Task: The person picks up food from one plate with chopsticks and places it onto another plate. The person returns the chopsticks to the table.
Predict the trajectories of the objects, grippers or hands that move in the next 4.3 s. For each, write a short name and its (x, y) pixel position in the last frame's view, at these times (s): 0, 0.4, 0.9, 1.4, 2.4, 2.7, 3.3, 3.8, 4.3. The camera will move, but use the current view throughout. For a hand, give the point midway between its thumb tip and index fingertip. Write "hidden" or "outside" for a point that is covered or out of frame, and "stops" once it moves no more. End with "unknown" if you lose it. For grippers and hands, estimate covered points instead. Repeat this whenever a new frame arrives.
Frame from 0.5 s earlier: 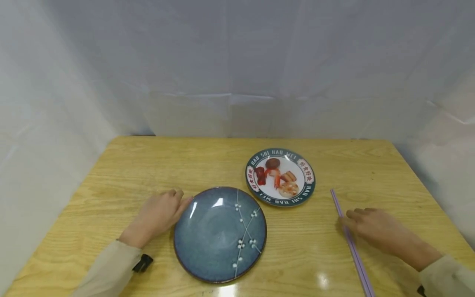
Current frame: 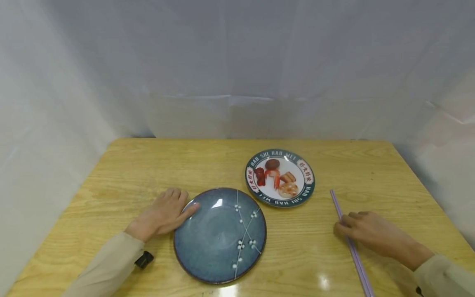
pair of purple chopsticks: (352, 246) (350, 246) (346, 244) (346, 242) (351, 219) (339, 204) (317, 186) (308, 183) (303, 184)
right hand: (336, 227) (334, 228) (331, 234) (336, 236) (325, 204) (314, 193) (297, 179) (288, 177) (283, 179)

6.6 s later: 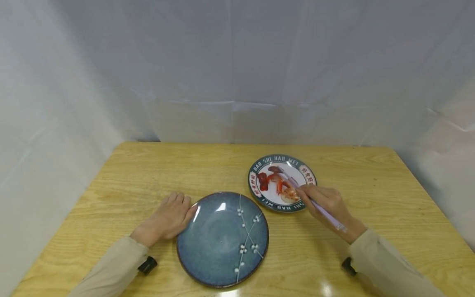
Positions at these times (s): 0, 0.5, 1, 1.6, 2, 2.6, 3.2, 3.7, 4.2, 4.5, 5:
pair of purple chopsticks: (311, 199) (308, 204) (305, 208) (301, 215) (300, 217) (288, 229) (274, 240) (261, 249) (251, 262) (248, 265) (246, 269)
brown shiitake mushroom: (275, 170) (271, 174) (267, 178) (262, 180) (259, 182) (246, 193) (231, 204) (219, 214) (208, 225) (205, 229) (204, 231)
right hand: (289, 193) (287, 198) (285, 203) (283, 210) (281, 212) (266, 223) (252, 235) (240, 247) (230, 260) (227, 267) (225, 272)

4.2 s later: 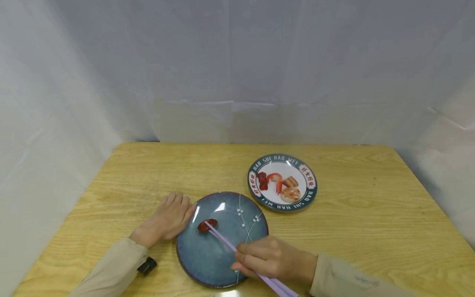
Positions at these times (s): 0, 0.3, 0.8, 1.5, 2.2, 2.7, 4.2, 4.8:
pair of purple chopsticks: (250, 262) (247, 265) (246, 269) (250, 271) (249, 274) (261, 264) (298, 225) (313, 211)
right hand: (229, 260) (226, 267) (225, 272) (229, 274) (231, 277) (239, 262) (274, 218) (288, 202)

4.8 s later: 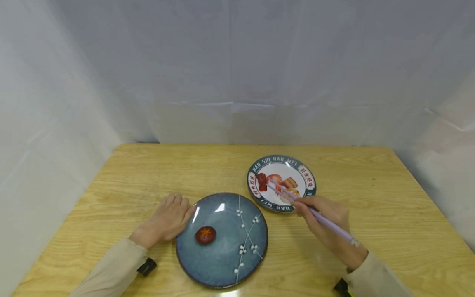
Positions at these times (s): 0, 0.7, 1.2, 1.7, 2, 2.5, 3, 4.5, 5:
pair of purple chopsticks: (312, 212) (320, 200) (328, 196) (327, 191) (325, 187) (330, 190) (332, 192) (327, 197) (327, 199)
lotus root slice: (289, 196) (289, 196) (289, 196) (291, 195) (290, 194) (291, 191) (292, 190) (282, 189) (278, 190)
right hand: (287, 203) (298, 195) (304, 189) (302, 187) (301, 179) (306, 179) (308, 180) (302, 184) (300, 186)

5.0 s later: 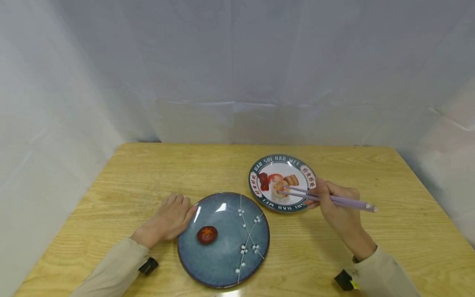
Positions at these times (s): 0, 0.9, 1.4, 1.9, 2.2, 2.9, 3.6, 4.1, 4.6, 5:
pair of purple chopsticks: (330, 199) (321, 207) (319, 211) (307, 213) (297, 214) (277, 218) (265, 220) (264, 218) (269, 213) (286, 200)
lotus root slice: (281, 190) (269, 195) (265, 199) (257, 203) (250, 204) (235, 210) (225, 215) (221, 218) stops
right hand: (302, 186) (294, 193) (291, 196) (280, 201) (273, 204) (254, 210) (243, 217) (241, 216) (247, 208) (265, 194)

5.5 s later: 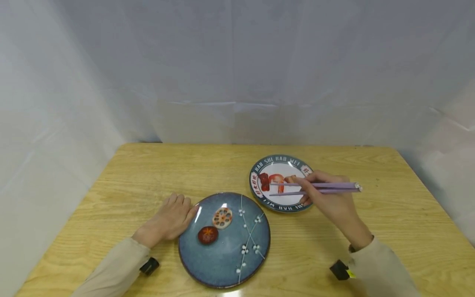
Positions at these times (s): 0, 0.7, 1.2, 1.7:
pair of purple chopsticks: (315, 188) (323, 183) (325, 178) (324, 168)
right hand: (290, 182) (299, 178) (303, 171) (299, 165)

